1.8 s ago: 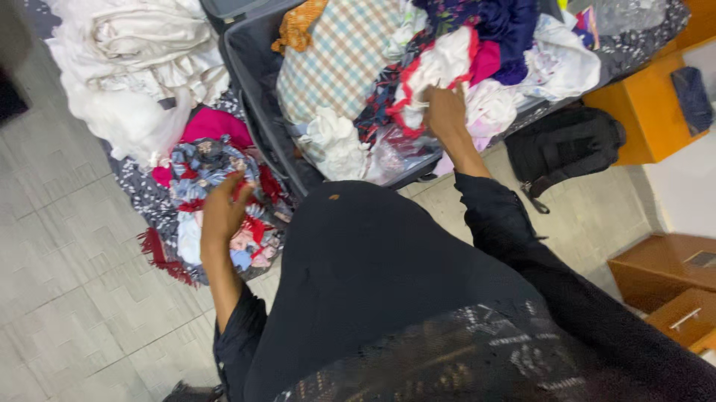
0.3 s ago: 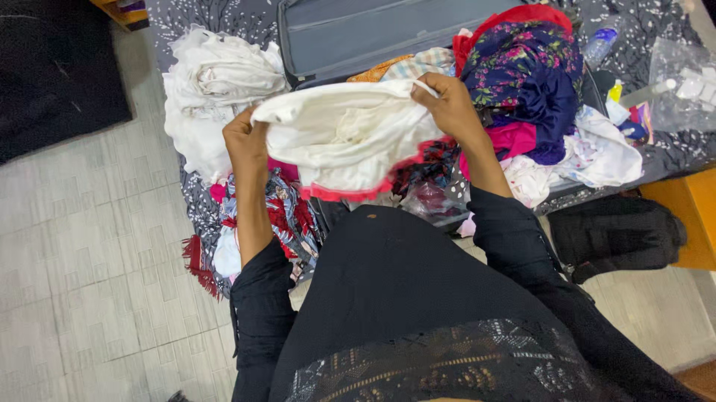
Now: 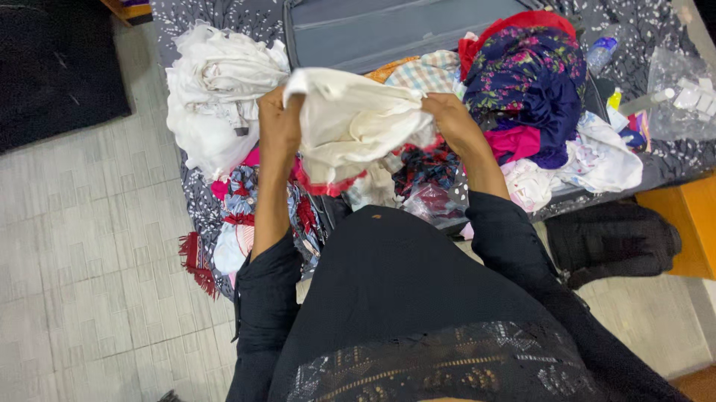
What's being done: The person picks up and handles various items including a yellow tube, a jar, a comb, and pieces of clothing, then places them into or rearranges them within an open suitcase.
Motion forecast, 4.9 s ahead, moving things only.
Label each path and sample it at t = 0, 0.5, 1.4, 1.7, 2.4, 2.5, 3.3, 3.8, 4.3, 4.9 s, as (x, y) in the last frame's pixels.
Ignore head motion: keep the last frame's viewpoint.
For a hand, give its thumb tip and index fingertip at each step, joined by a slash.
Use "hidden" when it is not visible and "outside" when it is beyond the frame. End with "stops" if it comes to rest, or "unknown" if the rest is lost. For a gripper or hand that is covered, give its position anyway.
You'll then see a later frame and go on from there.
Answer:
white garment with red trim: (352, 125) (318, 156) (339, 140) (298, 139) (300, 149) (266, 141) (272, 112) stops
white and lilac printed baby garment: (526, 185) (526, 185) (526, 185) (526, 185) (526, 185) (526, 185) (526, 185) (526, 185) (512, 177) (353, 115)
left hand: (305, 92)/(314, 87) (278, 87)/(273, 84) (318, 98)/(304, 78) (245, 102)/(241, 89) (271, 166)/(268, 168) (252, 150)/(249, 157) (302, 125)/(278, 109) (354, 179)/(333, 156) (388, 181)/(380, 164) (374, 132)/(363, 117)
right hand: (422, 101)/(425, 111) (359, 147)/(357, 145) (297, 98)/(284, 71) (324, 152)/(315, 116) (333, 144)/(330, 133) (359, 150)/(359, 143) (463, 193)/(455, 191) (457, 199)/(459, 195) (526, 159)/(535, 151) (391, 119)/(381, 105)

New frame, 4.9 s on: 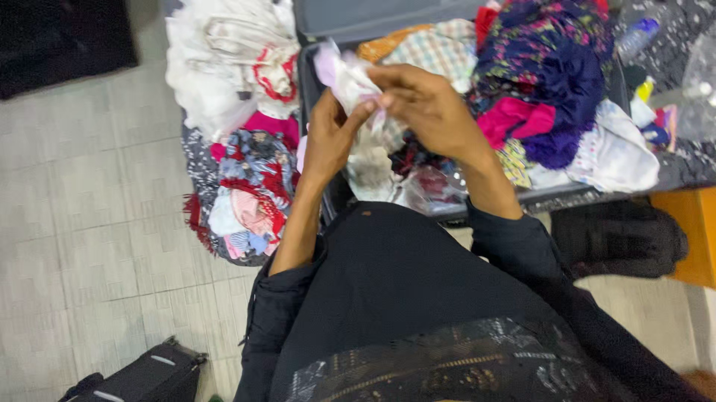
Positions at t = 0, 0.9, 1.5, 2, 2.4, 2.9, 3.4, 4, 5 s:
white and lilac printed baby garment: (352, 87) (373, 89) (344, 142) (399, 100) (359, 79) (346, 50) (322, 108) (232, 16) (276, 125)
left hand: (372, 106)/(362, 89) (295, 64)/(295, 71) (374, 74)/(371, 71) (339, 98)/(299, 47) (267, 89)/(264, 82) (253, 51)/(250, 39) (292, 112)/(269, 59) (195, 3)/outside (306, 128)/(306, 127)
right hand: (387, 94)/(378, 77) (471, 66)/(471, 56) (407, 119)/(405, 54) (403, 36)/(410, 54) outside/(443, 8) (418, 22)/(413, 17) (290, 112)/(277, 94) (494, 204)/(487, 199) (490, 226)/(481, 221)

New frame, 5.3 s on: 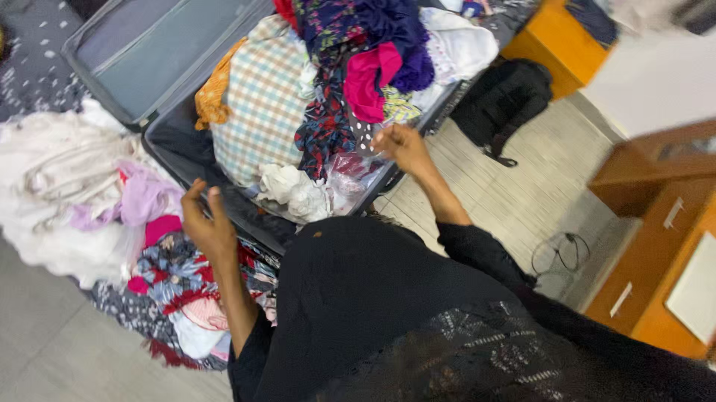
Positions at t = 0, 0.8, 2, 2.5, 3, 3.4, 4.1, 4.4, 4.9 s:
plain white garment: (294, 192) (294, 192) (294, 192) (234, 202) (144, 219) (217, 192) (33, 150) (10, 166) (10, 166)
navy floral garment: (352, 25) (362, 4) (250, 242) (250, 242) (250, 242) (250, 242) (250, 242) (250, 242) (253, 200)
red garment: (286, 11) (286, 11) (286, 11) (286, 11) (286, 11) (286, 11) (286, 11) (286, 11) (206, 118)
dark polka-dot garment: hidden hidden (300, 68) (300, 68) (300, 68) (300, 68) (300, 68) (300, 68) (274, 109)
left hand: (209, 193)/(201, 189) (345, 161)/(326, 152) (239, 246)/(235, 241) (245, 253)/(188, 263) (63, 286)/(83, 290) (171, 232)/(149, 216) (7, 150)/outside (140, 177)/(101, 161) (170, 176)/(139, 167)
right hand: (378, 138)/(375, 140) (369, 29)/outside (274, 191)/(257, 192) (203, 193)/(194, 195) (134, 62)/(134, 59) (225, 255)/(207, 256) (291, 151)/(279, 143) (312, 64)/(320, 36) (248, 174)/(245, 168)

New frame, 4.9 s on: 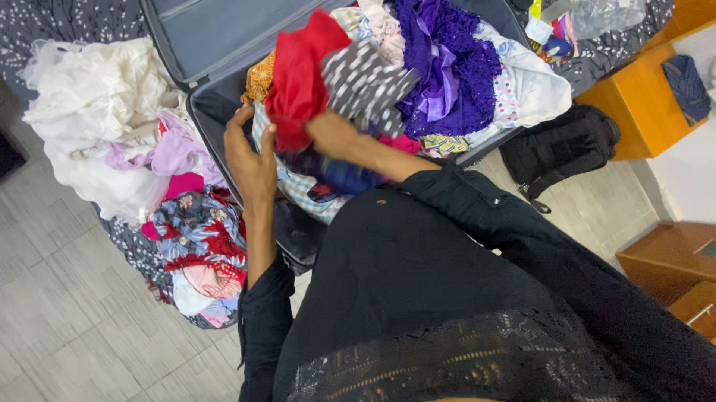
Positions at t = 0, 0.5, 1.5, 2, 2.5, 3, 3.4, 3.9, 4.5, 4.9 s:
red garment: (298, 78) (300, 138) (262, 169) stops
dark polka-dot garment: (367, 87) (386, 154) (319, 212) stops
blue and red patterned garment: (342, 178) (342, 178) (379, 107) (354, 153) (330, 152) stops
purple satin and sequin dress: (445, 69) (445, 69) (491, 63) (523, 55) (487, 62) (474, 89) (523, 93) stops
white baby underpants with green print: hidden (411, 56) (411, 56) (411, 56) (401, 68) (329, 63) (432, 60) (478, 94) (654, 70) (655, 79)
left hand: (272, 125)/(248, 109) (380, 160)/(367, 112) (384, 131)/(335, 103) (321, 194)/(329, 178) (387, 96)/(367, 80) (272, 52)/(289, 47) (331, 65)/(329, 36) (382, 85)/(397, 84) (479, 75)/outside (412, 60)/(405, 49)
right hand: (319, 141)/(318, 135) (383, 147)/(374, 143) (512, 88)/(520, 78) (561, 77)/(574, 68) (525, 82)/(533, 70) (509, 99)/(513, 85) (434, 84)/(420, 53) (437, 70)/(422, 60) (455, 35)/(436, 46) (498, 25)/(481, 25)

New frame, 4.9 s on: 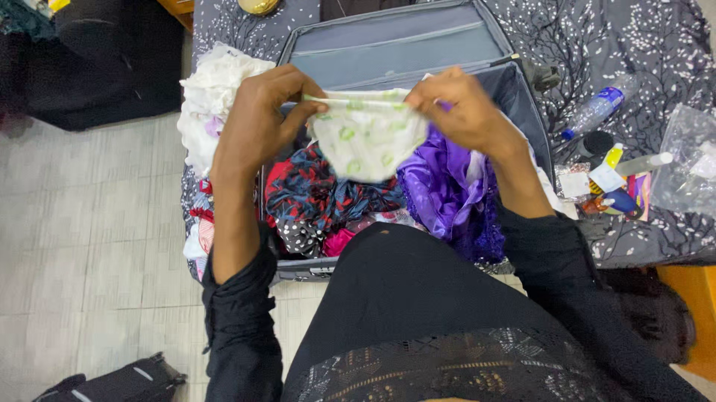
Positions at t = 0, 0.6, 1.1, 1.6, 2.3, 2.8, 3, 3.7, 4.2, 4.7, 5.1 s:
white baby underpants with green print: (367, 134) (380, 100) (365, 75) (326, 99) (334, 88) (269, 102) (249, 114) (252, 159) (187, 171) (177, 195) (198, 214)
left hand: (321, 106)/(317, 96) (308, 94)/(298, 103) (312, 80)/(296, 78) (292, 86)/(300, 58) (279, 113)/(279, 117) (172, 90)/(172, 87) (161, 106)/(161, 103) (194, 154)/(218, 150) (145, 160)/(164, 158) (143, 193)/(162, 187) (176, 213)/(172, 214)
right hand: (405, 113)/(410, 115) (460, 12)/(435, 34) (405, 75)/(412, 68) (349, 122)/(361, 85) (348, 36)/(350, 35) (283, 61)/(288, 61) (246, 75)/(256, 74) (226, 128)/(228, 131) (218, 146)/(232, 147) (283, 158)/(288, 163) (323, 171)/(324, 177)

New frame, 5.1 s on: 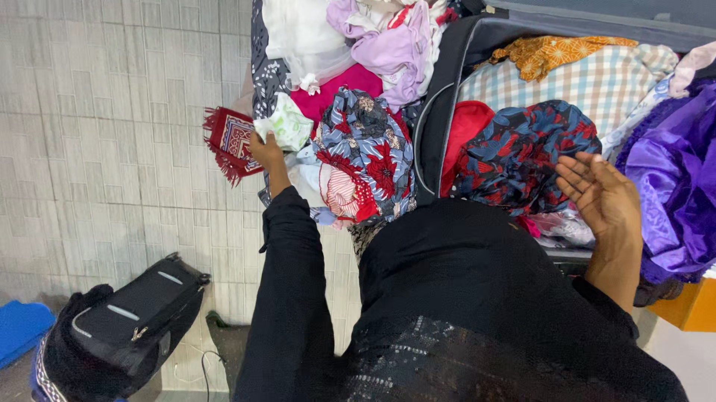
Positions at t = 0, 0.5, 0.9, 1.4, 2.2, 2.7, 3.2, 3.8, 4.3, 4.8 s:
purple satin and sequin dress: (673, 184) (673, 184) (673, 184) (707, 178) outside (545, 151) (520, 155) (520, 156) (547, 149) (547, 149)
white baby underpants with green print: (286, 123) (302, 115) hidden hidden hidden hidden hidden hidden hidden hidden
pale pink garment: (691, 69) (691, 69) (691, 69) (691, 69) (691, 69) (691, 69) (691, 69) (691, 69) (686, 115) (699, 112)
left hand: (270, 124)/(262, 123) (303, 121)/(296, 121) (365, 118)/(366, 125) (630, 182)/(615, 175) outside (616, 166)/(607, 119) (560, 172)/(556, 130) (552, 166)/(547, 128) (554, 170)/(542, 139) (705, 139)/(688, 83)
right hand: (598, 157)/(578, 156) (588, 155)/(567, 152) (669, 175)/(646, 166) outside outside (530, 214)/(528, 186) (709, 211)/(699, 205) (651, 155)/(671, 148) (669, 157)/(689, 152) outside

